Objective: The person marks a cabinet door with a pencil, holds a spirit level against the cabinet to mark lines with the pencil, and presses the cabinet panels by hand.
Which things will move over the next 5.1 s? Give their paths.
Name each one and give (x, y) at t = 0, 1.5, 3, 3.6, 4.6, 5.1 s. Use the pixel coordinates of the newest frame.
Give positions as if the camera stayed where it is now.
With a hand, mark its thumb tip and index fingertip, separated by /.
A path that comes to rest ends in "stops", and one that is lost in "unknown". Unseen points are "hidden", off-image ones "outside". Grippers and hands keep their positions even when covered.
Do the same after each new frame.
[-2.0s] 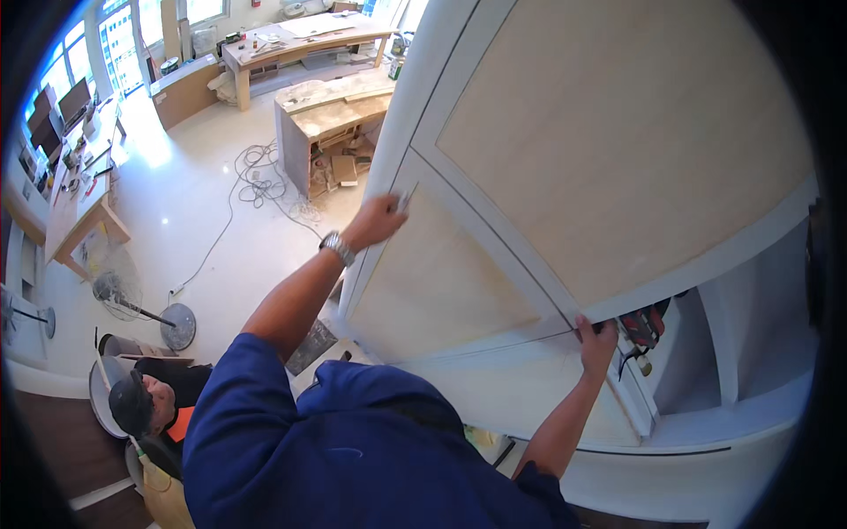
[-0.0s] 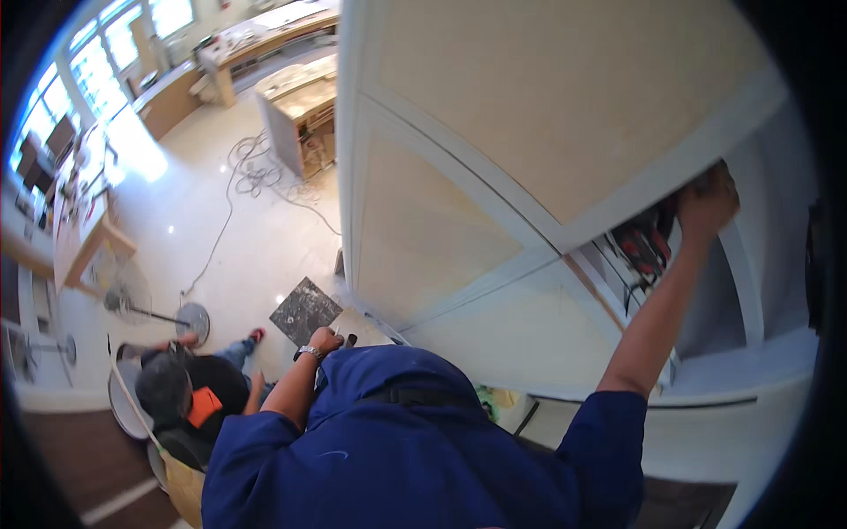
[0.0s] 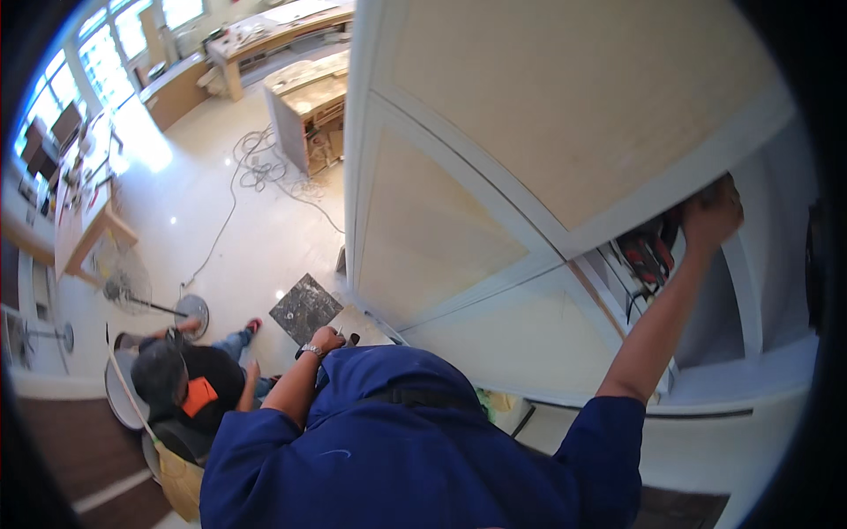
screwdriver with black and yellow handle: (337, 337) (314, 375) hidden (358, 350) (361, 356) (355, 354)
left hand: (340, 341)/(334, 340) (312, 386)/(311, 387) (317, 385)/(315, 385) (365, 352)/(364, 355) (367, 357)/(368, 361) (361, 353)/(363, 358)
right hand: (698, 177)/(717, 163) (703, 173)/(727, 167) (707, 177)/(728, 169) (714, 162)/(732, 161) (459, 150)/(451, 142) (355, 106)/(342, 102)

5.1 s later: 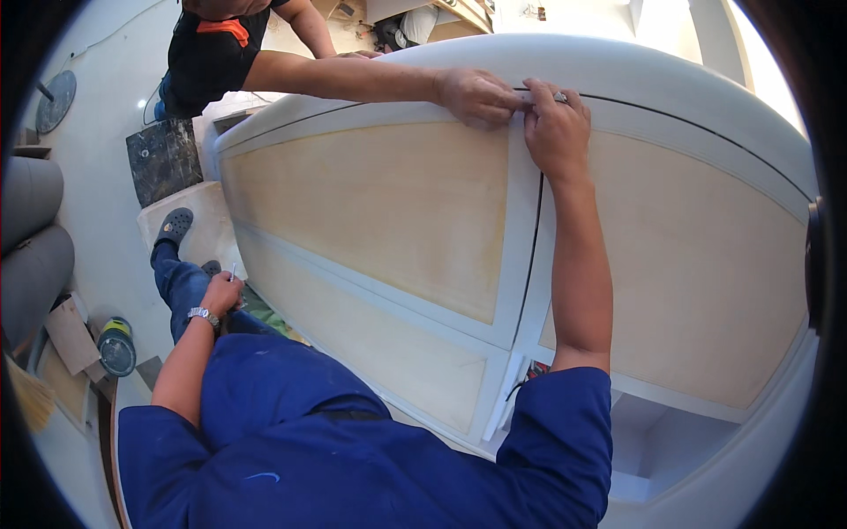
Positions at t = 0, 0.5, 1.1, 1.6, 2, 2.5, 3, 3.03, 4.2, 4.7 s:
yellow pencil: (532, 95) (479, 143) (426, 160) (579, 149) (596, 141) (595, 124) (579, 113) stops
right hand: (534, 103)/(533, 86) (478, 157)/(459, 132) (445, 161)/(441, 156) (583, 162)/(577, 154) (592, 153)/(578, 147) (584, 118)/(584, 116) (573, 110)/(570, 103) stops

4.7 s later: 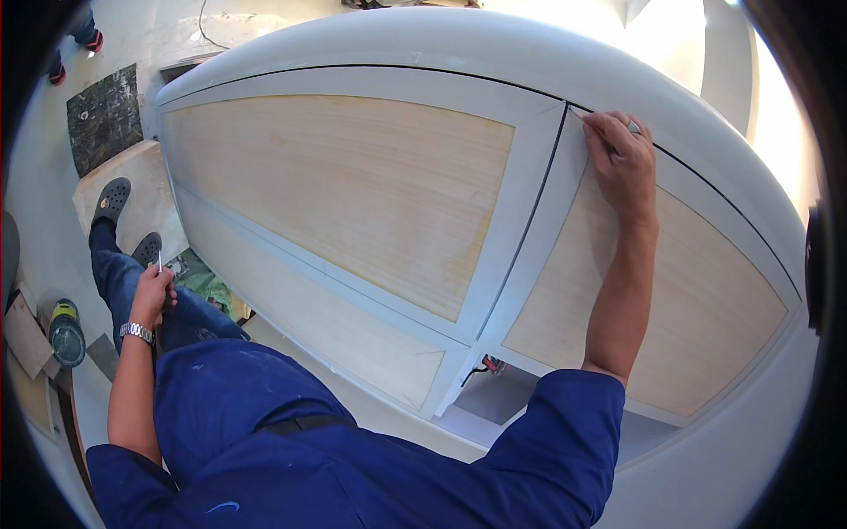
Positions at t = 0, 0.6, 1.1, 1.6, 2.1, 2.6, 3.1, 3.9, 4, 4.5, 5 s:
yellow pencil: (594, 131) (597, 150) (563, 248) (563, 225) (572, 203) (570, 209) (569, 212) (562, 223) (562, 224) (595, 235) (573, 427)
screwdriver with black and yellow handle: (160, 266) (159, 266) (161, 266) (163, 266) (163, 267) (162, 267) (161, 269) (165, 266) (165, 266) (164, 261) (274, 258)
right hand: (592, 126)/(592, 121) (595, 147)/(594, 143) (559, 241)/(556, 239) (563, 222)/(561, 219) (569, 199)/(567, 196) (571, 205)/(569, 201) (568, 208)/(566, 207) (562, 219)/(560, 219) (562, 220)/(560, 220) (588, 242)/(587, 236) (555, 432)/(562, 428)

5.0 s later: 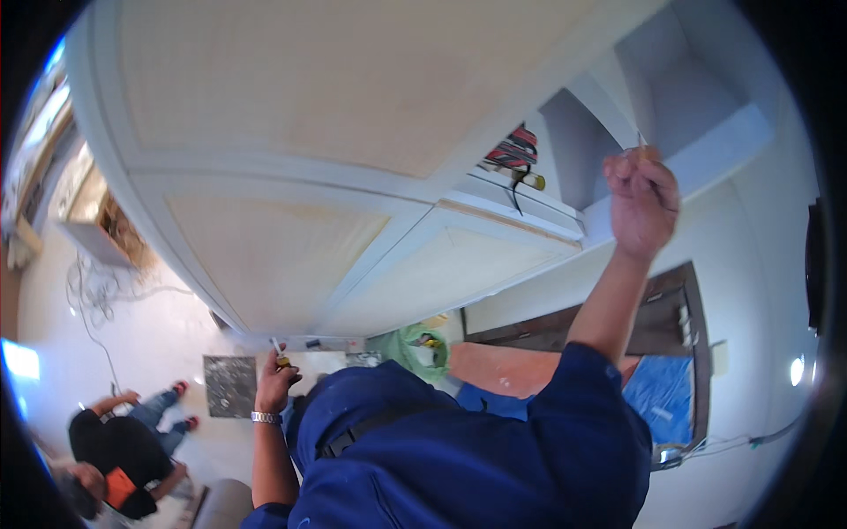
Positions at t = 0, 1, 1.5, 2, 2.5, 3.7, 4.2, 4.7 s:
yellow pencil: (644, 159) (580, 219) (561, 213) hidden hidden (329, 379) (416, 334) (584, 222)
screwdriver with black and yellow handle: (281, 357) (541, 190) (519, 208) hidden hidden (559, 197) (559, 197) hidden
left hand: (293, 371)/(286, 348) (558, 192)/(557, 187) (525, 244)/(525, 231) (101, 406)/(84, 404) (129, 443)/(127, 448) (323, 383)/(324, 379) (412, 333)/(406, 335) (574, 231)/(568, 209)
right hand: (628, 197)/(624, 186) (570, 219)/(583, 215) (558, 206)/(573, 202) (568, 192)/(577, 191) unknown

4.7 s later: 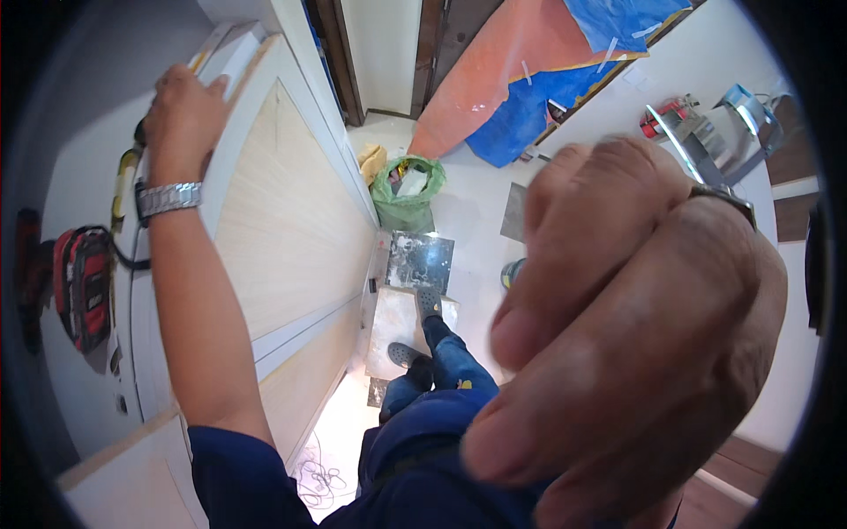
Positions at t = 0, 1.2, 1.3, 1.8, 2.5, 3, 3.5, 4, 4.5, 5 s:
yellow pencil: (199, 66) hidden hidden hidden hidden hidden hidden hidden (388, 330) (399, 289)
left hand: (209, 91)/(174, 102) (181, 126)/(158, 130) (178, 126)/(157, 141) (199, 123)/(169, 153) (182, 127)/(154, 142) (176, 133)/(151, 128) (207, 93)/(176, 98) (358, 253)/(344, 257) (416, 351)/(393, 350) (421, 309)/(396, 312)
right hand: (606, 470)/(538, 467) (483, 56)/(444, 42) (479, 47)/(440, 34) (420, 26)/(384, 23) (421, 67)/(393, 61) (455, 286)/(456, 289) (497, 376)/(486, 364) (486, 355)/(492, 364) (496, 356)/(495, 349) (437, 339)/(420, 351)

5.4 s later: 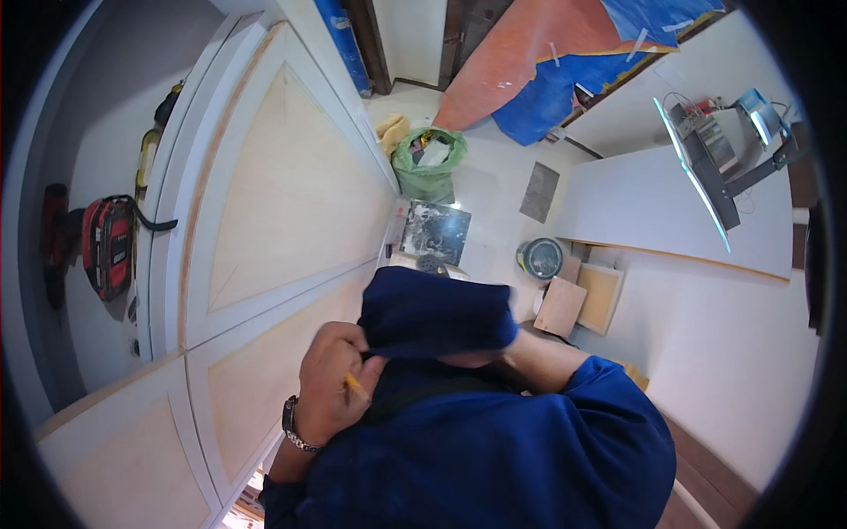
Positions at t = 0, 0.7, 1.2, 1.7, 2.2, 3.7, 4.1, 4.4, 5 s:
yellow pencil: (356, 386) (300, 441) (307, 442) (316, 432) (298, 406) hidden (314, 332) (320, 371) (320, 388)
left hand: (372, 358)/(351, 366) (345, 444)/(318, 431) (354, 440)/(324, 432) (361, 439)/(331, 423) (344, 405)/(322, 407) (347, 335)/(338, 342) (329, 333)/(325, 336) (323, 360)/(331, 367) (323, 386)/(329, 386)
right hand: (431, 321)/(391, 308) (390, 511)/(339, 480) (436, 508)/(372, 479) (449, 499)/(369, 463) (448, 407)/(380, 394) (437, 319)/(440, 324) (395, 270)/(391, 279) (331, 248)/(337, 254) (249, 368)/(260, 374)

